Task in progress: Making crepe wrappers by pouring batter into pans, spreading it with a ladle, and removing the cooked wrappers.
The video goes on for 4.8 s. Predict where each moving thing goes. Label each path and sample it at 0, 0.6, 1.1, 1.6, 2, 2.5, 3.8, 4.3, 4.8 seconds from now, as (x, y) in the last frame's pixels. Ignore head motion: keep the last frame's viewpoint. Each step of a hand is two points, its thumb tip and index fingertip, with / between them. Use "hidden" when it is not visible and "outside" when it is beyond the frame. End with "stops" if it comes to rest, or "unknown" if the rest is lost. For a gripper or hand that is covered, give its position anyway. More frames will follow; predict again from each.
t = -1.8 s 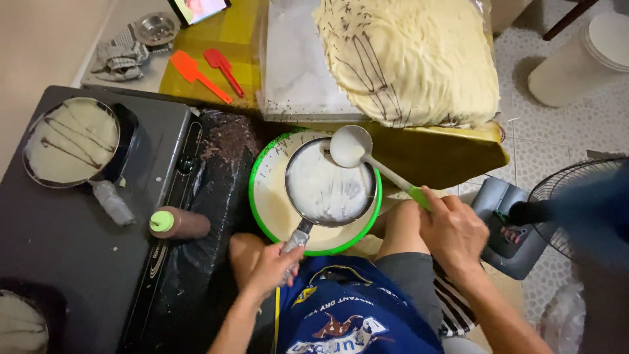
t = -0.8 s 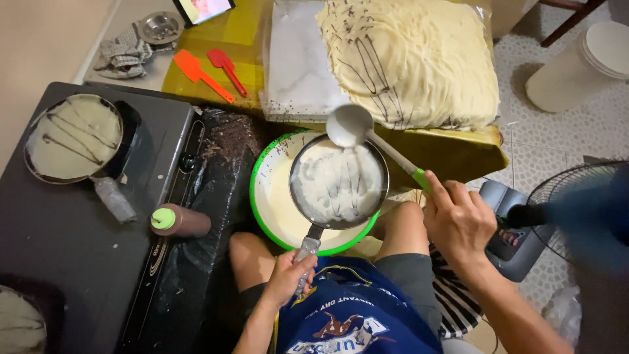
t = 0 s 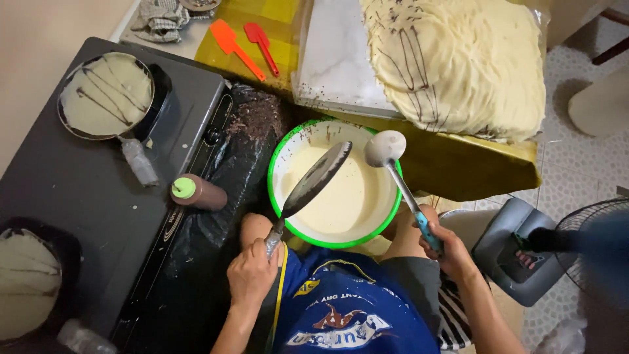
small frying pan with wrapped handle: (316, 179) (298, 162) (64, 206) (109, 194) stops
metal ladle with green and blue handle: (402, 187) (387, 201) (350, 201) (339, 199) (305, 192) (294, 213) (306, 224) (305, 217) (302, 213)
orange silicone spatula: (235, 47) (235, 47) (235, 47) (235, 47) (235, 47) (232, 47) (356, 181) (347, 187) (373, 172)
left hand: (278, 244)/(264, 250) (290, 232)/(287, 247) (134, 259)/(148, 268) (151, 255)/(154, 265) (331, 230)/(333, 230) (297, 251)/(296, 261) (303, 264)/(298, 274) (302, 257)/(297, 269) (299, 251)/(297, 265)
right hand: (432, 223)/(414, 226) (411, 237)/(416, 240) (380, 233)/(388, 241) (368, 245)/(362, 241) (324, 253)/(324, 232) (251, 67)/(245, 53) (379, 204)/(373, 196) (375, 207)/(374, 199) (390, 199)/(388, 204)

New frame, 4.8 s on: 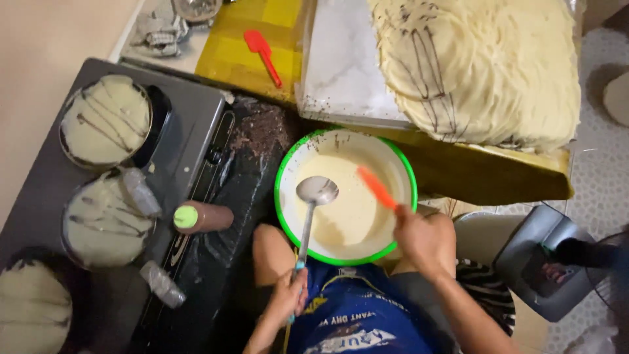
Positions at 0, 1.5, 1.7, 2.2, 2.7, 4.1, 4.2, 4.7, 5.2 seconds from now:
small frying pan with wrapped handle: (109, 221) (109, 221) (109, 221) (110, 225) (96, 143) (108, 129) stops
small frying pan with wrapped handle: (106, 122) (106, 122) (106, 122) (106, 125) (169, 54) (379, 24) (278, 85) (64, 305) (294, 215)
metal ladle with green and blue handle: (308, 228) (317, 250) (319, 258) stops
orange silicone spatula: (379, 190) (273, 147) (249, 131) (249, 144) stops
chocolate squeeze bottle with green cap: (203, 217) (203, 217) (203, 217) (203, 217) (203, 217) (203, 217) (203, 217) (207, 215) (341, 237)
left hand: (306, 268)/(304, 283) (307, 265)/(286, 259) (190, 282)/(155, 299) (166, 275)/(181, 280) (139, 208)/(155, 221) (311, 234)/(298, 211) (321, 247)/(307, 208) outside (288, 299)/(284, 314)
right hand: (399, 217)/(397, 220) (304, 177)/(295, 156) (263, 163)/(261, 142) (120, 197)/(147, 199) (211, 141)/(209, 142) (402, 147)/(405, 157) (347, 189)/(331, 214) (204, 246)/(221, 190) (321, 260)/(331, 216)

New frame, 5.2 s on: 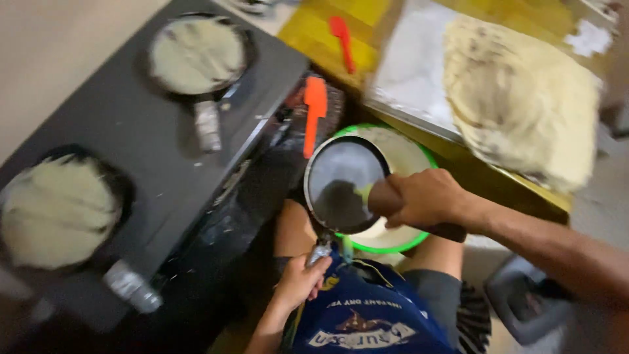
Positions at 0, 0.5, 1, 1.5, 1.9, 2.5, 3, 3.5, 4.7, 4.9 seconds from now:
small frying pan with wrapped handle: (347, 185) (396, 195) (236, 168) (234, 176) (309, 175) (349, 175) (356, 164) (355, 166) (383, 188) (365, 181)
metal ladle with green and blue handle: (346, 246) (346, 246) (346, 246) (346, 246) (370, 230) (425, 208) (420, 190) (426, 178) (449, 199) (432, 220)
chocolate squeeze bottle with green cap: (408, 206) (461, 197) (355, 156) (304, 157) (269, 158) stops
left hand: (327, 259)/(320, 274) (367, 260)/(359, 274) (268, 269)/(270, 275) (265, 278)/(267, 270) (303, 263)/(300, 278) (325, 227)/(304, 236) (337, 213)/(333, 231) (346, 231)/(350, 249) (361, 240)/(350, 253) (343, 230)/(326, 230)
right hand: (386, 222)/(397, 188) (449, 219)/(458, 201) (341, 166)/(354, 136) (318, 219)/(317, 206) (379, 242)/(386, 239) (471, 235)/(470, 224) (465, 236)/(467, 214) (478, 231)/(479, 207) (489, 251)/(492, 234) (459, 250)/(469, 242)

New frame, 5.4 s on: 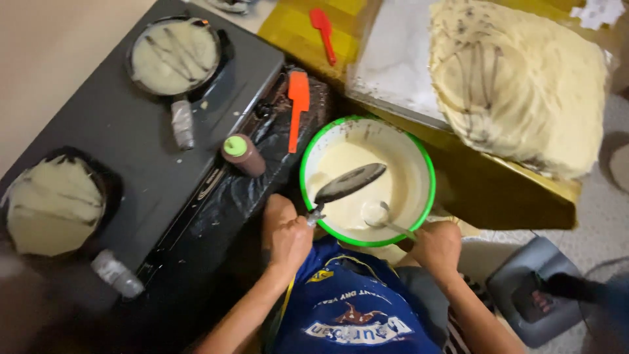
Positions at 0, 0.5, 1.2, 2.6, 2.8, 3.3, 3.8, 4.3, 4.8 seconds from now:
small frying pan with wrapped handle: (350, 183) (340, 176) (175, 133) (66, 216) stops
small frying pan with wrapped handle: (55, 207) (55, 207) outside (495, 56) (424, 42) (133, 216) (295, 189) (361, 196) (222, 174)
metal ladle with green and blue handle: (395, 227) (405, 236) stops
chocolate squeeze bottle with green cap: (244, 155) (244, 155) (244, 155) (244, 155) (244, 155) (246, 159) (340, 197) (407, 208) (323, 159)
left hand: (308, 222)/(301, 228) (326, 233)/(321, 231) (192, 234)/(198, 238) (189, 231)/(181, 232) (320, 219)/(308, 196) (218, 294)/(213, 288) (287, 268)/(282, 281) (337, 261)/(331, 272) (254, 264)/(255, 273)
right hand: (421, 244)/(423, 244) (314, 244)/(312, 234) (44, 271)/(45, 271) (523, 138)/(539, 109) (429, 155)/(431, 165) (243, 187)/(264, 155) (310, 209)/(330, 176) (387, 221)/(395, 205) (305, 168)/(323, 155)

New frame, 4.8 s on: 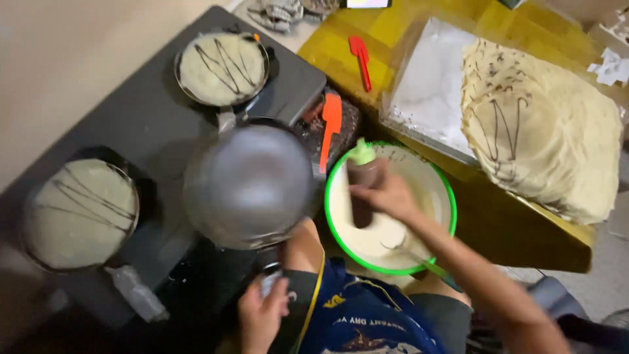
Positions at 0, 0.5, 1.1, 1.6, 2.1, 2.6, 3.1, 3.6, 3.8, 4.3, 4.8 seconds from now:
small frying pan with wrapped handle: (251, 185) (251, 189) (366, 201) (387, 201) (368, 182) (397, 175) (410, 211) (387, 203) (397, 200) (386, 186) (382, 177)
metal ladle with green and blue handle: (423, 261) (423, 261) (440, 238) (440, 231) (439, 192) (437, 216) (438, 213) (463, 226) (440, 232) (393, 196) (389, 251)
chocolate squeeze bottle with green cap: (364, 183) (318, 182) (271, 182) stops
left hand: (282, 282)/(283, 291) (282, 299)/(279, 303) (339, 253)/(322, 261) (352, 240)/(345, 252) (339, 230)/(338, 247) (380, 239)/(379, 255) (382, 251)/(367, 262) (361, 257)/(343, 260) (353, 249)/(338, 253) (348, 246)/(332, 248) (350, 240)/(333, 238)
right hand: (346, 190)/(361, 179) (337, 227)/(344, 201) (474, 265)/(470, 259) (490, 276)/(483, 253) (483, 247)/(483, 220) (492, 275)/(487, 251) (468, 261)/(470, 242) (489, 269)/(496, 255) (459, 258)/(462, 249) (402, 220)/(403, 212) (419, 283)/(411, 265)

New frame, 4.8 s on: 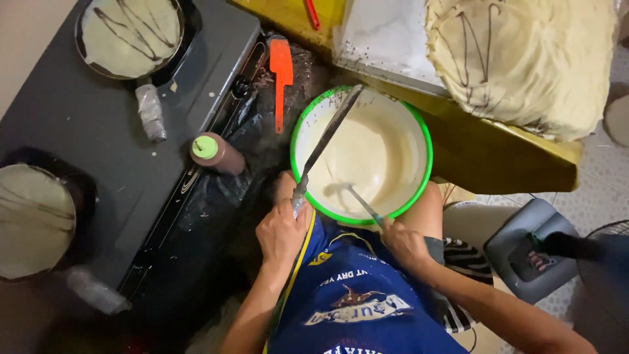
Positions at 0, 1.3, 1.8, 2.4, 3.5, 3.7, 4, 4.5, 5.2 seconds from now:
small frying pan with wrapped handle: (131, 31) (131, 31) (131, 31) (131, 31) (131, 31) (131, 31) (131, 31) (129, 19) (425, 66)
small frying pan with wrapped handle: (332, 130) (341, 138) (346, 135) (332, 135) (321, 130) (318, 135) (170, 117) outside (129, 34)
metal ladle with green and blue handle: (362, 204) (402, 179) (379, 198) (367, 144) (395, 202) (394, 199) (397, 198) (401, 197) (410, 196)
left hand: (308, 203)/(290, 203) (318, 208)/(300, 208) (321, 209)/(303, 209) (311, 210)/(294, 208) (307, 206)/(307, 218) (304, 209)/(308, 224) (190, 251)/(217, 251) (103, 172)/(117, 180) (136, 95)/(155, 141)
right hand: (396, 230)/(386, 214) (421, 219)/(420, 209) (406, 233)/(399, 217) (382, 175)/(379, 158) (407, 213)/(415, 221) (415, 212)/(429, 231) (280, 149)/(276, 142) (143, 84)/(147, 87) (439, 162)/(423, 144)

